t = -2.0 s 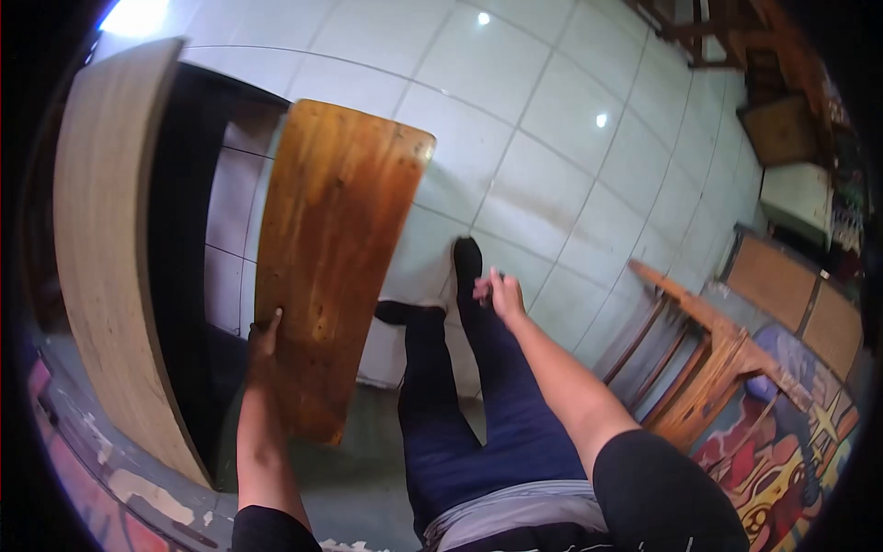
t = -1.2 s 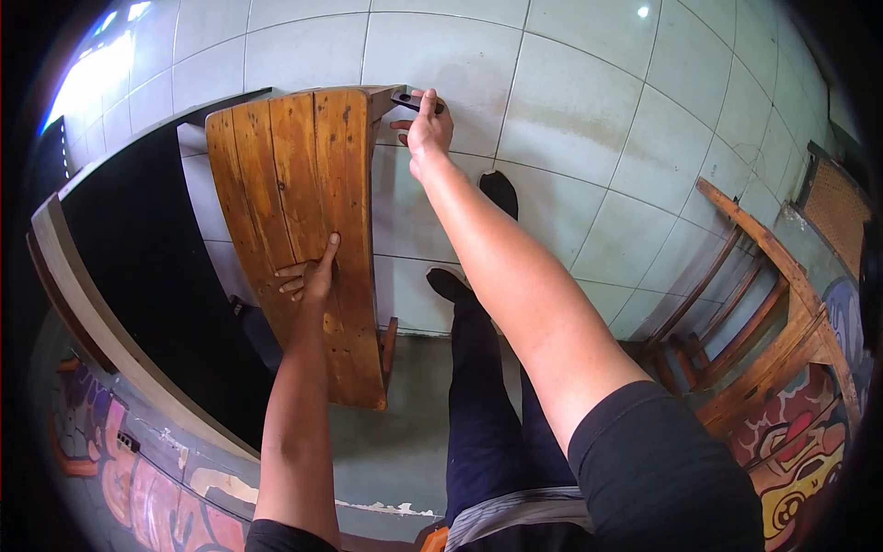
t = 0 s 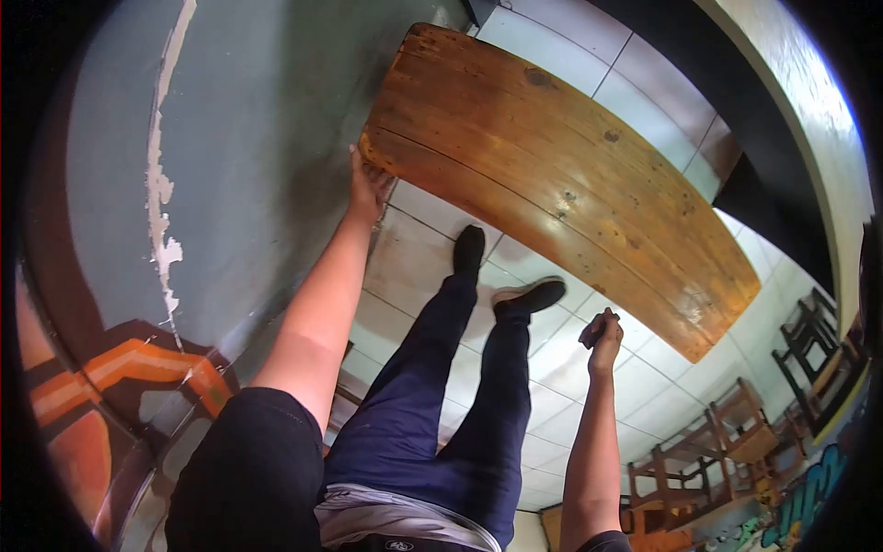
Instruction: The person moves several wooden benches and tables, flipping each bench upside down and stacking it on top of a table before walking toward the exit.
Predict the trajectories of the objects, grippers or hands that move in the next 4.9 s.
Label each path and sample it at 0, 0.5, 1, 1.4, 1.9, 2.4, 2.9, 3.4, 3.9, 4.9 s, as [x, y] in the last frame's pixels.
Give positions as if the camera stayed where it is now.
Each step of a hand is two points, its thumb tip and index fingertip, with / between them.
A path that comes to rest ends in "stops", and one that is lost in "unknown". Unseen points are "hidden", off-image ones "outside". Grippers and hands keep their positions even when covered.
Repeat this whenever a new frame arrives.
glossy wooden bench: [552, 172] [572, 176] [601, 207] [620, 251] [675, 430] hidden hidden hidden hidden hidden
small black handheld device: [593, 331] [663, 335] hidden hidden hidden hidden hidden hidden hidden hidden
left hand: [351, 151]/[373, 159] [378, 152]/[380, 151] [400, 111]/[357, 116] [401, 140]/[346, 138] [369, 276]/[288, 254] unknown
right hand: [611, 308]/[597, 331] [683, 314]/[670, 325] [714, 324]/[706, 340] [741, 344]/[734, 360] [755, 460]/[758, 450] unknown

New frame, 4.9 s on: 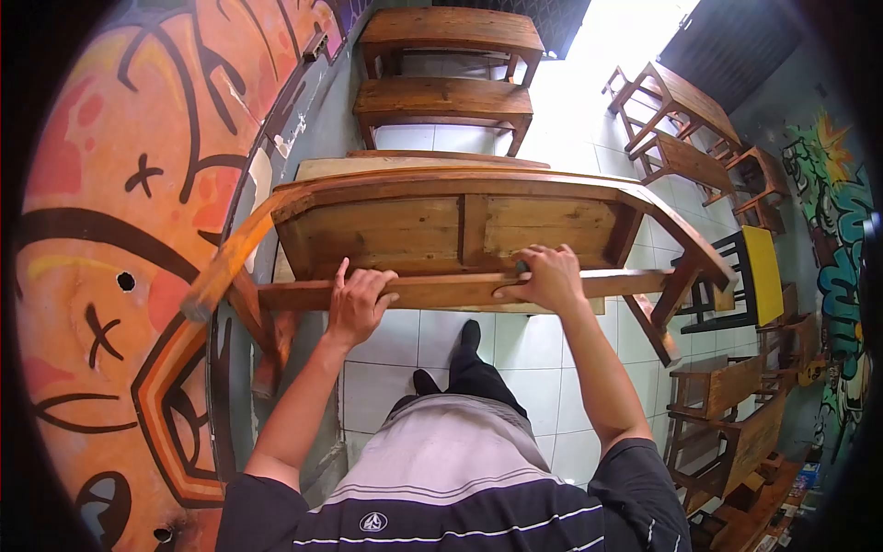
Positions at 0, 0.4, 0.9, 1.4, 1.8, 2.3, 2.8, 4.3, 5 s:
glossy wooden bench: [462, 241] [467, 218] [453, 231] [433, 254] [426, 261] [430, 264] [453, 267] stops
small black handheld device: [523, 266] [527, 200] [515, 196] [489, 224] [471, 234] [506, 296] [583, 412] [724, 324] [698, 242]
left hand: [396, 297]/[393, 277] [393, 212]/[392, 184] [379, 208]/[387, 181] [347, 241]/[359, 212] [331, 248]/[340, 219] [342, 248]/[346, 213] [498, 390]/[509, 364] [687, 293]/[680, 290] [674, 249]/[667, 248]
right hand: [500, 300]/[520, 263] [533, 209]/[534, 193] [522, 215]/[521, 194] [498, 241]/[492, 219] [480, 250]/[475, 226] [489, 294]/[502, 270] [577, 404]/[573, 404] [719, 318]/[714, 324] [695, 239]/[691, 244]

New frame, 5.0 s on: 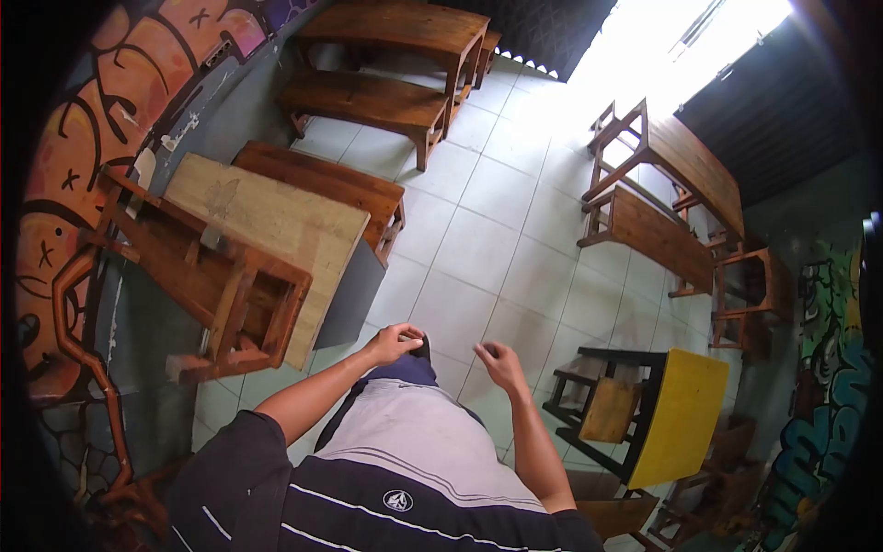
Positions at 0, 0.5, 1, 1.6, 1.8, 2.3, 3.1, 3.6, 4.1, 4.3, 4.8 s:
small black handheld device: [490, 352] [574, 403] [570, 171] hidden hidden hidden hidden [148, 155] hidden hidden hidden
left hand: [419, 344]/[420, 338] [467, 214]/[468, 212] [465, 166]/[461, 164] [414, 105]/[409, 108] [410, 100]/[405, 104] [361, 116]/[353, 124] [238, 243]/[249, 287] [234, 283]/[254, 293] [230, 279]/[254, 305] [243, 250]/[265, 279] [329, 154]/[335, 163]
right hand: [477, 346]/[481, 350] [566, 398]/[569, 408] [560, 168]/[562, 176] [537, 156]/[541, 164] [540, 135]/[542, 142] [451, 63]/[459, 67] [283, 101]/[290, 99] [145, 164]/[149, 166] [201, 153]/[206, 152] [215, 136]/[220, 136] [244, 140]/[245, 139]

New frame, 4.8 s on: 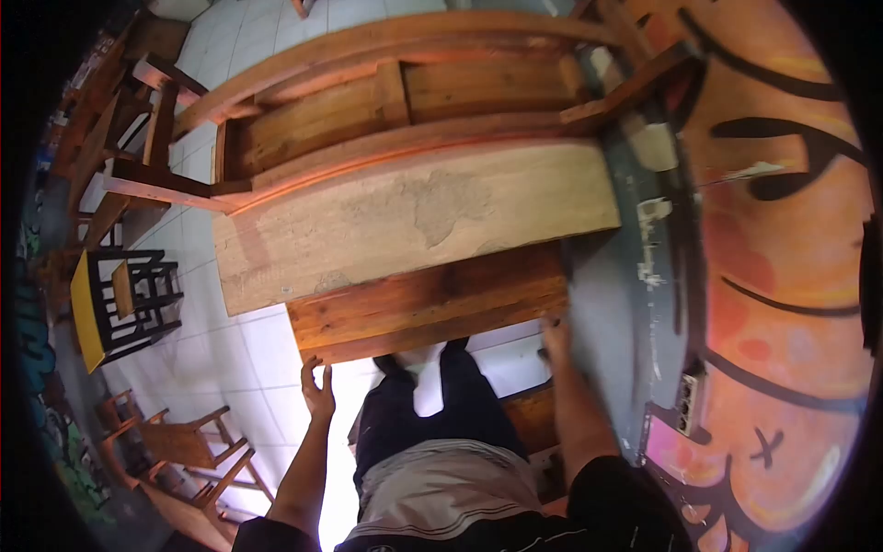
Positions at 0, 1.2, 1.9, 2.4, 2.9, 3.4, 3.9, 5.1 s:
dark knotty wooden bench: [430, 304] [436, 323] [433, 355] [424, 356] [398, 385] [372, 332] [392, 283] [311, 298]
left hand: [329, 366]/[317, 358] [293, 346]/[292, 353] [313, 382]/[309, 380] [303, 382]/[292, 381] [233, 385]/[224, 395] [192, 315]/[181, 333] [195, 294]/[181, 298] [277, 281]/[264, 252]
right hand: [541, 311]/[550, 313] [554, 281]/[573, 278] [566, 321]/[567, 314] [567, 313]/[579, 306] [597, 309]/[621, 312] [595, 243]/[637, 252] [580, 203]/[616, 216] [550, 317]/[539, 318]

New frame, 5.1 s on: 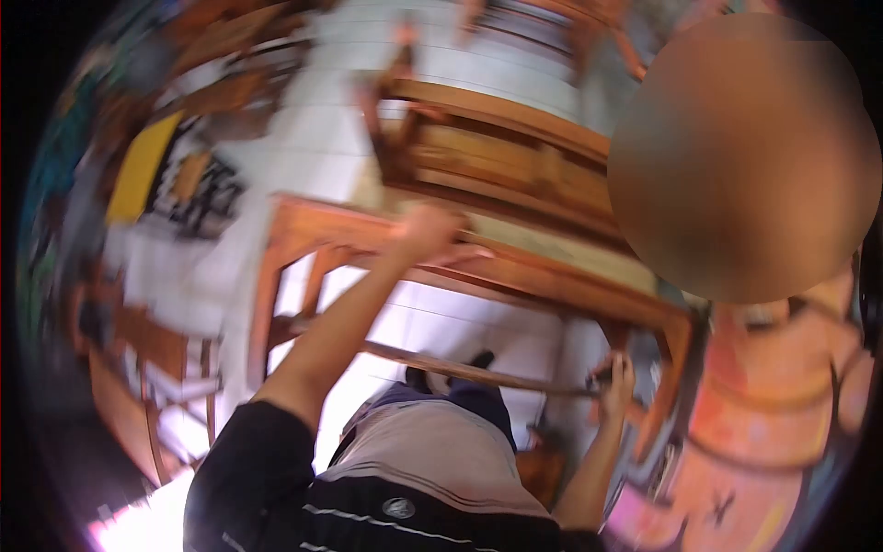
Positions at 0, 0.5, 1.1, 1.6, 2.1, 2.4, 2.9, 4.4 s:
dark knotty wooden bench: [476, 283] [455, 280] [449, 265] [462, 264] [425, 259] [390, 269] [328, 272] [313, 269]
small black handheld device: [602, 375] [527, 366] [535, 306] [540, 245] [510, 244] [510, 242] [326, 237] [271, 196]
left hand: [486, 258]/[461, 234] [483, 257]/[452, 237] [471, 220]/[460, 203] [460, 222]/[464, 208] [349, 238]/[325, 212] [270, 356]/[271, 363] [275, 356]/[274, 357] [272, 362]/[268, 353]
right hand: [619, 354]/[609, 356] [527, 339]/[521, 347] [550, 207]/[552, 218] [529, 226]/[525, 229] [509, 226]/[493, 233] [510, 223]/[496, 234] [304, 223]/[322, 235] [261, 193]/[275, 191]

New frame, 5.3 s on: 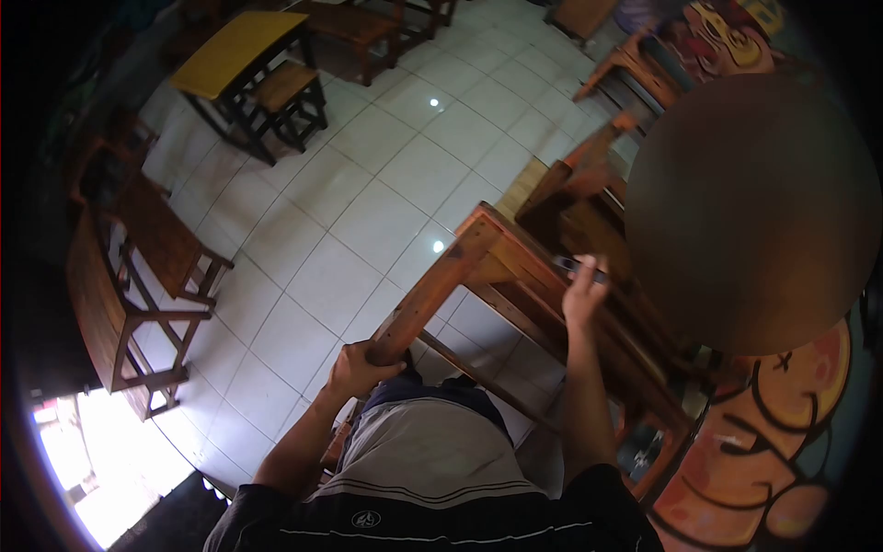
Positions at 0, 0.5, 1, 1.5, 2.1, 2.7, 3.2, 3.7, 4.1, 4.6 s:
dark knotty wooden bench: [552, 317] [622, 373] [628, 380] [656, 403] [655, 398] [656, 400] [627, 375] [648, 394] [616, 375] [616, 381]
small black handheld device: [579, 269] [632, 306] [687, 405] [689, 441] [663, 469] [693, 436] [659, 444] [638, 471] [581, 478] [574, 471]
left hand: [397, 367]/[379, 358] [544, 363]/[554, 293] [588, 354]/[623, 308] [589, 358]/[622, 311] [589, 356]/[616, 307] [592, 359]/[615, 308] [590, 356]/[616, 308] [588, 355]/[617, 309] [583, 352]/[612, 306] [587, 356]/[616, 313]
right hand: [588, 255]/[577, 263] [643, 295]/[630, 300] [697, 403]/[687, 400] [698, 438]/[691, 443] [672, 471]/[666, 464] [700, 432]/[693, 437] [657, 445]/[658, 447] [638, 463]/[637, 469] [601, 465]/[586, 463] [597, 462]/[584, 454]

